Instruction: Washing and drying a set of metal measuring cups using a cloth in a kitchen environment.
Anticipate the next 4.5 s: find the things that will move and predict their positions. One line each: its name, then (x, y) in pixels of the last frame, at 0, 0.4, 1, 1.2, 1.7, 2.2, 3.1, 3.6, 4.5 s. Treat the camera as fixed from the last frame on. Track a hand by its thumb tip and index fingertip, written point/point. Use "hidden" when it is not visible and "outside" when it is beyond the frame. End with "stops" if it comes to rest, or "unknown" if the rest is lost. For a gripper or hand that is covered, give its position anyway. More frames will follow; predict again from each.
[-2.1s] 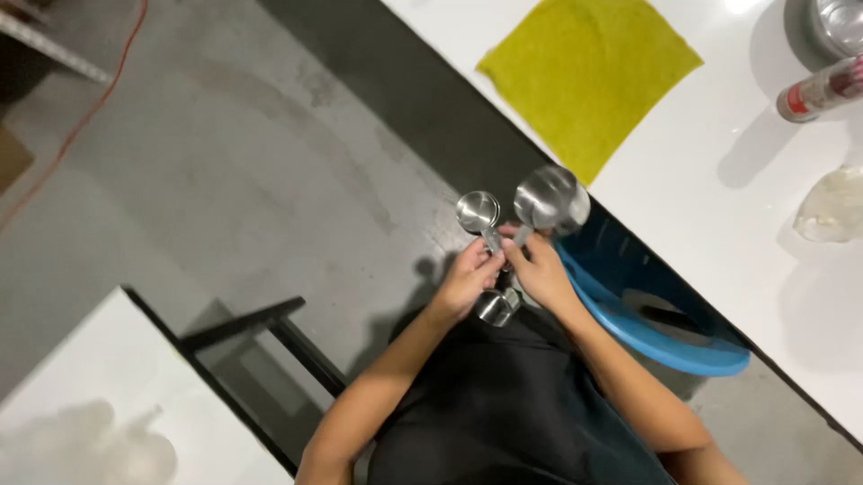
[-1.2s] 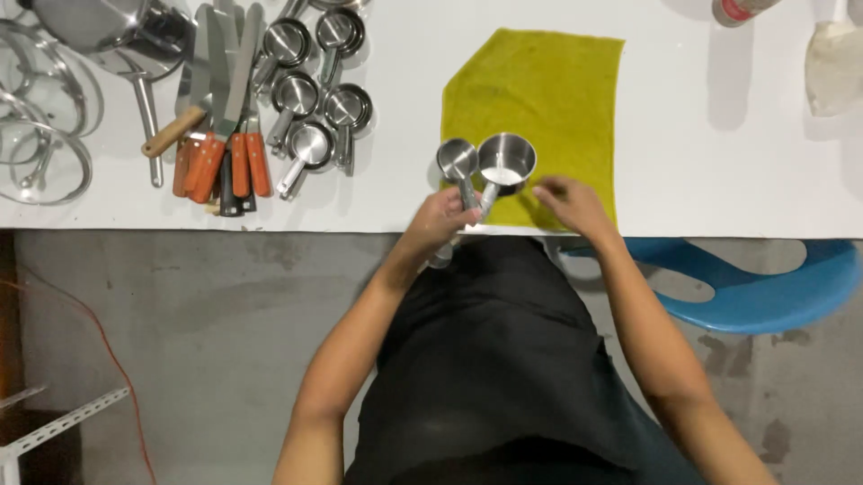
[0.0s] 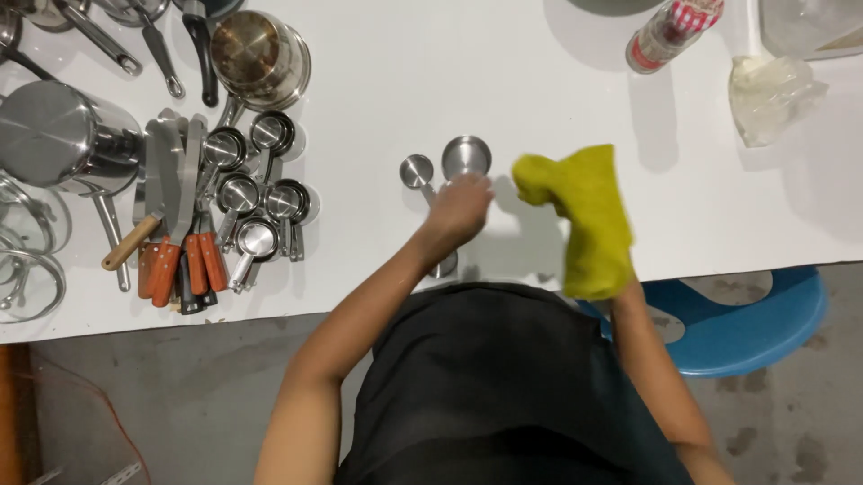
yellow-green cloth: (583, 213) (499, 210) (592, 125) (553, 218) (583, 185) (516, 186) (574, 234) (617, 234) (622, 208)
left hand: (490, 193)/(486, 191) (550, 191)/(557, 168) (516, 119)/(540, 90) (537, 149)/(593, 175) (539, 141)/(601, 154) (652, 318)/(623, 270) (539, 161)/(556, 206) (472, 181)/(467, 185) (469, 189)/(453, 171)
right hand: (566, 209)/(560, 175) (473, 229)/(472, 203) (578, 180)/(602, 149) (514, 231)/(544, 191) (558, 199)/(564, 170) (524, 219)/(535, 176) (532, 232)/(552, 174) (601, 257)/(593, 225) (594, 226)/(597, 192)

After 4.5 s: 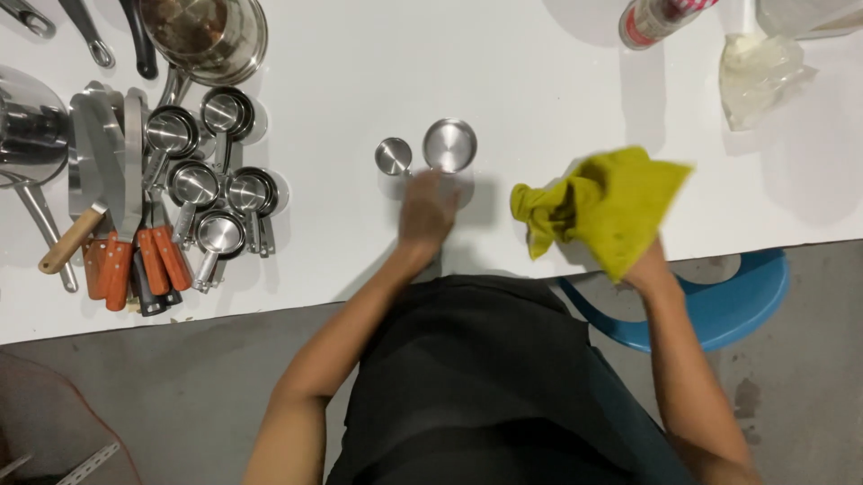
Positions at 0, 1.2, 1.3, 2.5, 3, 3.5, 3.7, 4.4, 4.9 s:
ring-linked set of steel measuring cups: (431, 159) (409, 186) (418, 190) (426, 207) (421, 213) (426, 235) (423, 246) (438, 264) (441, 264)
yellow-green cloth: (610, 206) (543, 175) (573, 160) (539, 198) (585, 218) (535, 250) (584, 261) (474, 217) (477, 173)
left hand: (456, 188)/(438, 168) (406, 204)/(388, 169) (421, 207)/(395, 175) (387, 168)/(426, 163) (382, 182)/(414, 163) (401, 206)/(430, 183) (377, 196)/(424, 181) (411, 211)/(453, 198) (418, 210)/(447, 189)
right hand: (585, 234)/(590, 198) (578, 162)/(556, 160) (624, 151)/(576, 134) (544, 245)/(572, 192) (627, 205)/(594, 177) (548, 283)/(535, 213) (586, 266)/(590, 218) (462, 241)/(469, 235) (476, 233)/(450, 217)

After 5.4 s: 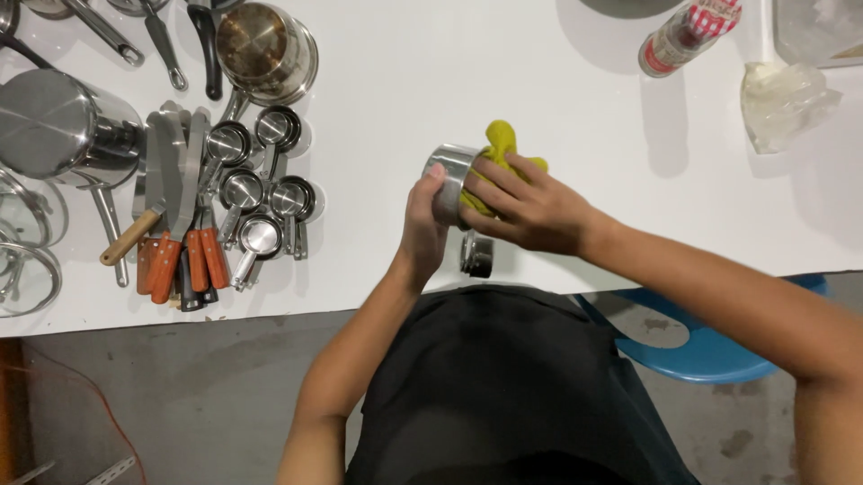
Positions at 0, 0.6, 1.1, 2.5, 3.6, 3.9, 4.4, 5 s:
ring-linked set of steel measuring cups: (457, 193) (481, 199) (467, 209) (464, 228) (497, 198) (507, 206) (495, 189) (498, 184)
yellow-green cloth: (496, 168) (523, 184) (463, 268) (517, 205) (497, 267) (501, 255) (495, 238) (531, 215)
left hand: (433, 168)/(469, 174) (466, 177)/(488, 191) (444, 188)/(480, 192) (440, 198)/(475, 208) (468, 205)/(503, 165) (483, 181)/(515, 194) (482, 206)/(485, 148) (468, 173)/(493, 165)
right hand: (483, 208)/(468, 192) (484, 231)/(488, 225) (467, 268)/(454, 232) (489, 265)/(472, 246) (499, 255)/(483, 224) (496, 264)/(498, 237) (480, 235)/(481, 225) (492, 253)/(484, 233)

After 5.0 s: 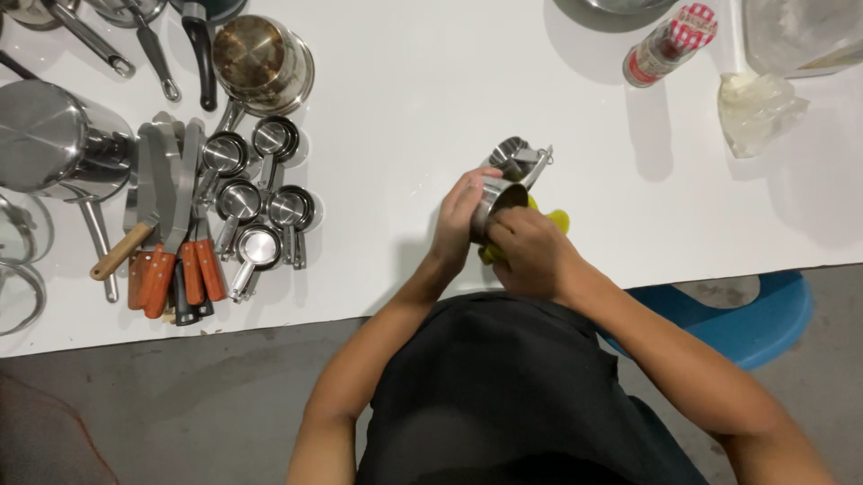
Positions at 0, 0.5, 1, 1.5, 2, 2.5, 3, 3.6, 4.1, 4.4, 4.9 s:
ring-linked set of steel measuring cups: (503, 193) (487, 196) (463, 208) (480, 207) (479, 213) (476, 205) (509, 226) (515, 216) (529, 220) (524, 194) (533, 206)
yellow-green cloth: (537, 222) (477, 252) (583, 220) (520, 206) (515, 228) (510, 251) (554, 247) (580, 217) (576, 208) (573, 210) (550, 159)
left hand: (474, 183)/(497, 175) (459, 193)/(481, 178) (418, 176)/(462, 183) (442, 184)/(482, 191) (458, 200)/(479, 195) (443, 190)/(473, 180) (468, 205)/(464, 197) (521, 229)/(523, 225) (540, 249)/(533, 248) (526, 222)/(527, 229) (544, 255)/(537, 248)
right hand: (499, 259)/(491, 241) (496, 216)/(478, 208) (599, 229)/(565, 196) (478, 252)/(460, 244) (493, 244)/(495, 236) (546, 221)/(517, 214) (567, 220)/(558, 203) (584, 237)/(590, 186) (591, 177)/(558, 189) (542, 228)/(566, 183) (566, 174)/(534, 182)

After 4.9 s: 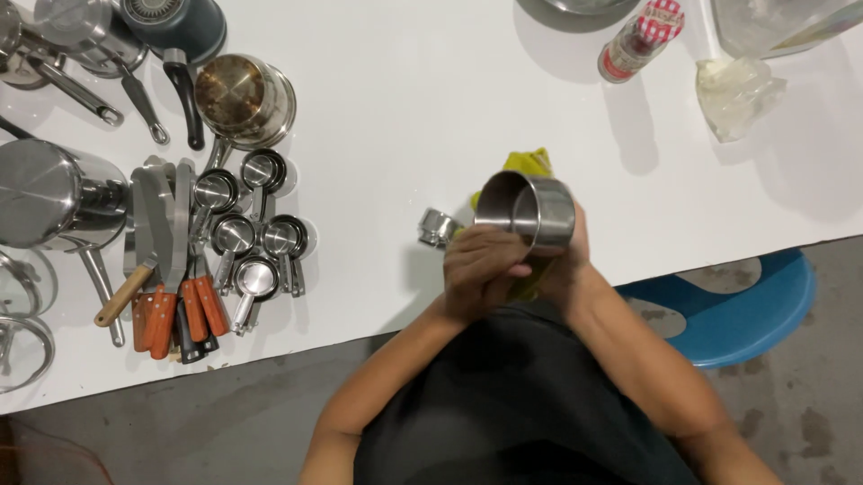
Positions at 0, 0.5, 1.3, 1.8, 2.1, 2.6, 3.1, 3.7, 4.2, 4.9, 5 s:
ring-linked set of steel measuring cups: (515, 216) (447, 173) (342, 263) (348, 231) (400, 230) (482, 181) (516, 222) (459, 186) (460, 206) (455, 222) (455, 222)
yellow-green cloth: (529, 167) (533, 214) (539, 220) (506, 237) (525, 224) (529, 256) (553, 231) (607, 253) (594, 258) (587, 242) (613, 255)
left hand: (531, 263)/(524, 257) (515, 217)/(517, 200) (515, 247)/(519, 265) (495, 237)/(519, 213) (515, 272)/(521, 264) (491, 227)/(497, 227) (523, 270)/(519, 269) (494, 211)/(497, 212) (519, 235)/(515, 226) (599, 155)/(606, 197) (648, 177)/(634, 214)
right hand: (546, 180)/(515, 192) (536, 228)/(511, 202) (524, 145)/(476, 151) (503, 234)/(530, 178) (511, 160)/(482, 179) (513, 230)/(530, 184) (531, 154)/(490, 177) (659, 218)/(627, 204) (645, 232)/(616, 218) (580, 247)/(615, 178) (632, 228)/(598, 188)

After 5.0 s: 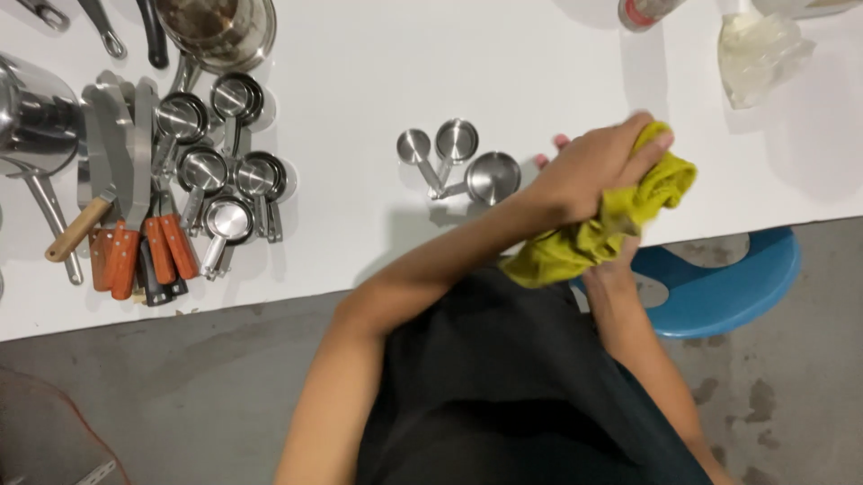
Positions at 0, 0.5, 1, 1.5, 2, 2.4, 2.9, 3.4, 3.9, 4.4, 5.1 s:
ring-linked set of steel measuring cups: (460, 162) (460, 162) (459, 154) (341, 122) (314, 225) (323, 259) (404, 186) (409, 183) (409, 183) (433, 191) (461, 132)
yellow-green cloth: (614, 216) (483, 151) (604, 184) (499, 140) (517, 185) (500, 177) (558, 208) (551, 197) (539, 173) (587, 200) (630, 157)
left hand: (665, 131)/(641, 173) outside (454, 172)/(452, 191) (326, 159)/(340, 169) (298, 248)/(315, 254) (310, 286)/(327, 289) (396, 207)/(407, 211) (433, 193)/(444, 175) (496, 124)/(511, 127) (456, 218)/(450, 188) (483, 173)/(443, 116)
right hand: (640, 187)/(606, 140) (521, 186)/(487, 180) (573, 192)/(619, 160) (440, 148)/(456, 112) (498, 216)/(499, 183) (454, 194)/(464, 163) (567, 200)/(568, 193) (562, 211)/(571, 171) (573, 173)/(584, 153) (630, 164)/(604, 159) (675, 178)/(683, 132)

